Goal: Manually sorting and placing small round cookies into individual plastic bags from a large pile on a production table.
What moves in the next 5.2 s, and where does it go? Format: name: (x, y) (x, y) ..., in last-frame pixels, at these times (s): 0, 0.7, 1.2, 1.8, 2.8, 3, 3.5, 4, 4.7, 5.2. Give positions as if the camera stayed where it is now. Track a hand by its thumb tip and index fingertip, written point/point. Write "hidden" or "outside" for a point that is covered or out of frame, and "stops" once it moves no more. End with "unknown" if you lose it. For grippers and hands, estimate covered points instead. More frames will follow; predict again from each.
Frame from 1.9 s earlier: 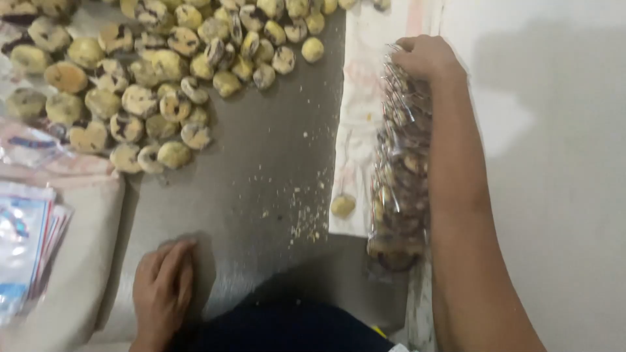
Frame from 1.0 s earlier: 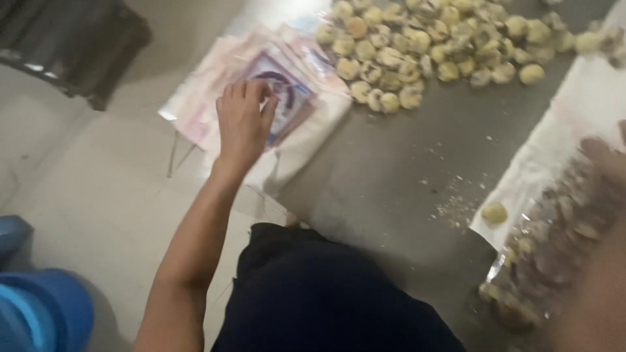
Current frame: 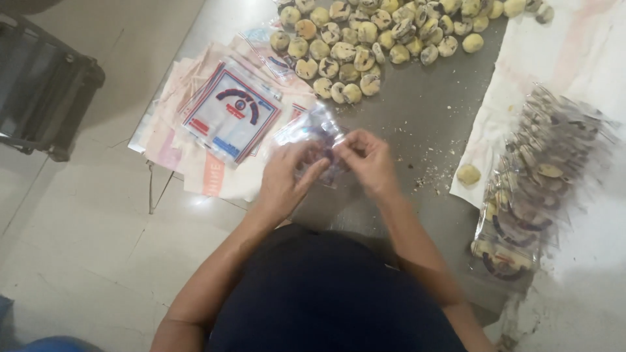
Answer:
clear printed plastic bag: (311, 142) (321, 138) (285, 137) (255, 88) (160, 109) (163, 111) (109, 103) (324, 122) (341, 128) (344, 128)
clear printed plastic bag: (318, 145) (326, 138) (318, 143) (315, 149) (310, 165) (321, 156) (231, 102) (230, 112) stops
round yellow cookie: hidden hidden hidden hidden hidden (349, 88) (349, 88) (381, 108) (365, 143) hidden
left hand: (331, 161)/(322, 148) (324, 151)/(322, 145) (273, 126)/(277, 109) (231, 98)/(226, 81) (125, 113)/(141, 109) (124, 113)/(137, 109) (81, 123)/(88, 127) (339, 144)/(346, 135) (350, 144)/(356, 129) (367, 136)/(371, 127)
right hand: (336, 148)/(340, 152) (333, 159)/(336, 154) (332, 147)/(331, 140) (315, 138)/(329, 118) (305, 144)/(304, 110) (311, 131)/(308, 118) (263, 100)/(272, 80) (378, 117)/(381, 103) (363, 148)/(373, 143) (364, 159)/(366, 152)

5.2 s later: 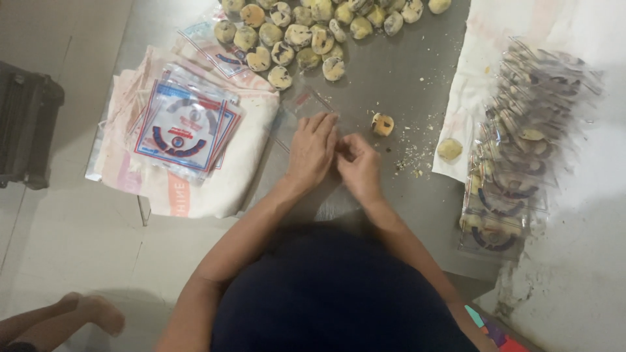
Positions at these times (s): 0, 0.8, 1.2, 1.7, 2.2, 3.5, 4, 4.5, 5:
clear printed plastic bag: (308, 122) (318, 119) (316, 112) (311, 114) (314, 115) (306, 113) (318, 124) (317, 123) (322, 126)
round yellow cookie: (382, 124) (359, 150) (339, 137) (339, 140) hidden hidden hidden hidden (321, 120)
round yellow cookie: (334, 68) (334, 68) (334, 68) (330, 70) (367, 142) (334, 124) (336, 121) (339, 118) (342, 114)
left hand: (334, 128)/(337, 116) (319, 143)/(336, 111) (329, 146)/(340, 124) (341, 151)/(333, 120) (344, 143)/(334, 127) (327, 138)/(334, 121) (348, 152)/(353, 139) (336, 151)/(346, 139) (306, 148)/(307, 138)
right hand: (334, 152)/(336, 145) (355, 154)/(362, 146) (349, 149)/(352, 139) (327, 78)/(328, 57) (373, 141)/(381, 126) (339, 135)/(341, 131) (354, 160)/(356, 161) (351, 150)/(348, 146) (349, 149)/(340, 133)

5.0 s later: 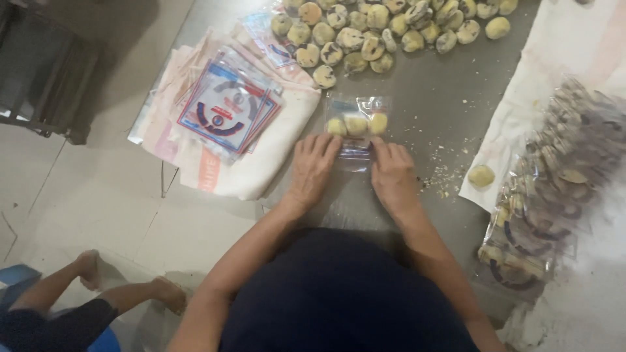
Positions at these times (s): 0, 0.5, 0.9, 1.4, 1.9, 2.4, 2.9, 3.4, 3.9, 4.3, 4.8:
clear printed plastic bag: (357, 131) (355, 121) (357, 133) (355, 126) (362, 109) (355, 126) (352, 132) (349, 143) (351, 140) (356, 139) (359, 148)
round yellow cookie: (336, 127) (335, 105) (333, 123) (331, 117) (337, 104) (330, 117) (328, 121) (324, 139) (330, 137) (331, 134) (335, 136)
round yellow cookie: (357, 125) (356, 105) (354, 119) (349, 112) (355, 100) (348, 112) (348, 116) (342, 132) (350, 131) (351, 129) (356, 130)
round yellow cookie: (378, 123) (378, 108) (375, 113) (371, 106) (377, 93) (370, 105) (369, 109) (361, 124) (369, 125) (372, 125) (376, 127)
round yellow cookie: hidden hidden hidden hidden hidden hidden (402, 103) (399, 131) hidden hidden hidden
round yellow cookie with dark cracks: hidden hidden hidden hidden hidden hidden (425, 105) (430, 121) (433, 130) (433, 128) (370, 181)
left hand: (337, 149)/(340, 140) (325, 148)/(336, 120) (344, 172)/(368, 142) (350, 164)/(366, 131) (361, 129)/(367, 119) (344, 159)/(362, 129) (334, 164)/(361, 135) (353, 178)/(364, 153) (370, 170)/(372, 145) (357, 167)/(374, 144) (360, 171)/(377, 145)
right hand: (378, 158)/(373, 141) (376, 161)/(377, 125) outside outside outside outside (434, 52)/(428, 49) (395, 135)/(400, 117) (366, 188)/(368, 168) (429, 133)/(437, 122) (383, 192)/(398, 190)

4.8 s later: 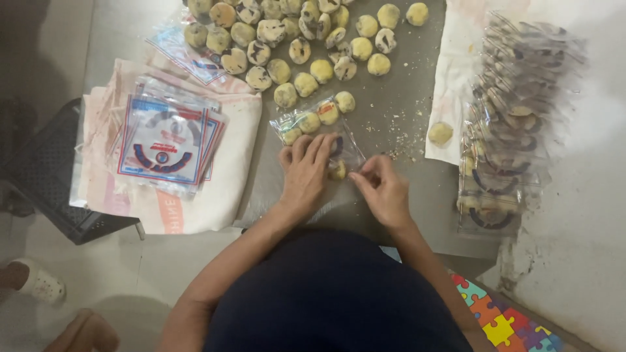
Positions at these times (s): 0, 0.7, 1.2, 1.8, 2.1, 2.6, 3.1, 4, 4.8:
round yellow cookie: (328, 113) (319, 116) (325, 113) (329, 116) (333, 118) (337, 122) (335, 115) stops
round yellow cookie with dark cracks: (337, 170) hidden hidden hidden hidden hidden (321, 142) (319, 143) (321, 135)
round yellow cookie: (344, 102) (344, 102) (375, 156) (351, 149) (340, 146) (340, 151) (342, 144) (341, 143) (343, 138)
metal baking tray: hidden hidden hidden hidden (104, 27) (104, 27) outside outside outside
left hand: (326, 161)/(334, 131) (327, 172)/(335, 140) (335, 160)/(339, 141) (329, 163)/(336, 147) (327, 158)/(331, 143) (325, 161)/(327, 144) (202, 51)/outside outside outside
right hand: (355, 175)/(368, 169) (370, 111)/(365, 105) (371, 162)/(380, 150) (339, 162)/(348, 147) (345, 161)/(346, 159) (345, 166)/(345, 164) (349, 160)/(351, 162) stops

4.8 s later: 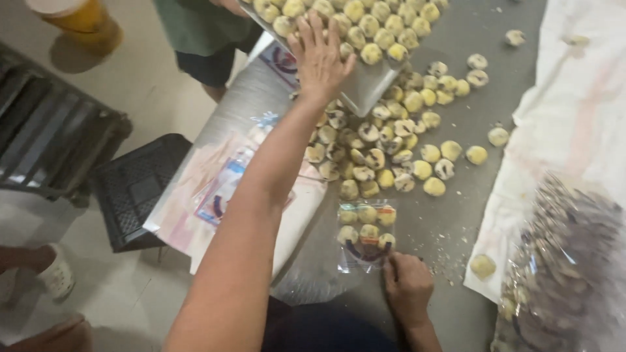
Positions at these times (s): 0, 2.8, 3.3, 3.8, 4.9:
clear printed plastic bag: (367, 234) (361, 251) (363, 259) (372, 225) (375, 240)
round yellow cookie: (347, 215) (342, 243) (344, 251) hidden (354, 224)
round yellow cookie: (367, 214) (361, 240) (364, 247) hidden (373, 222)
round yellow cookie: (386, 215) (382, 239) (385, 246) hidden (392, 224)
round yellow cookie: (347, 236) (344, 264) (347, 273) hidden hidden
round yellow cookie with dark cracks: (369, 235) (366, 261) (369, 268) hidden (375, 240)
round yellow cookie: (386, 242) (385, 265) (389, 271) hidden (394, 245)
right hand: (389, 259)/(391, 262) (382, 279)/(387, 286) (389, 294)/(394, 299) (393, 252)/(395, 249) (402, 266)/(398, 260)

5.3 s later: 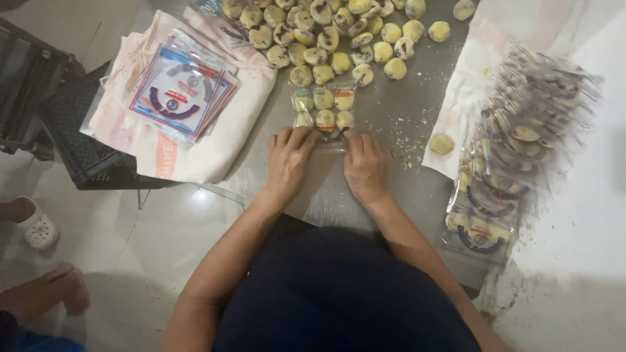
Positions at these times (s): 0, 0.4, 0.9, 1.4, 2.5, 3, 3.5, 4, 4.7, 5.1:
clear printed plastic bag: (324, 116) (324, 127) (480, 64) hidden (535, 47) stops
clear printed plastic bag: (177, 92) (177, 92) (173, 86) (179, 87) (194, 83) (216, 92) (200, 92) (219, 87) (285, 95) (287, 117)
round yellow cookie: (303, 101) (304, 119) hidden hidden hidden hidden hidden hidden hidden hidden
round yellow cookie: (324, 99) (324, 119) hidden hidden hidden hidden hidden hidden hidden hidden
round yellow cookie: (344, 99) (346, 120) hidden hidden hidden hidden hidden hidden hidden hidden
round yellow cookie with dark cracks: (325, 119) (326, 137) hidden hidden hidden hidden hidden hidden hidden hidden
round yellow cookie: (345, 120) (348, 137) hidden hidden hidden hidden hidden hidden hidden hidden
round yellow cookie: hidden hidden hidden hidden (299, 66) (299, 66) (299, 66) (299, 66) (320, 88) (330, 99)
left hand: (314, 142)/(318, 138) (305, 147)/(311, 152) (223, 104)/(214, 91) (219, 103)/(210, 94) (176, 65)/(170, 65) (187, 103)/(188, 70) (181, 95)/(170, 97) (234, 129)/(234, 124) (280, 118)/(284, 111) (288, 135)/(289, 115)
right hand: (356, 145)/(348, 133) (321, 160)/(320, 149) (525, 44)/(510, 32) (549, 69)/(553, 68) (325, 146)/(323, 137) (249, 65)/(251, 70) (226, 94)/(235, 89) (243, 133)/(247, 133) (317, 66)/(310, 50) (342, 93)/(345, 87)

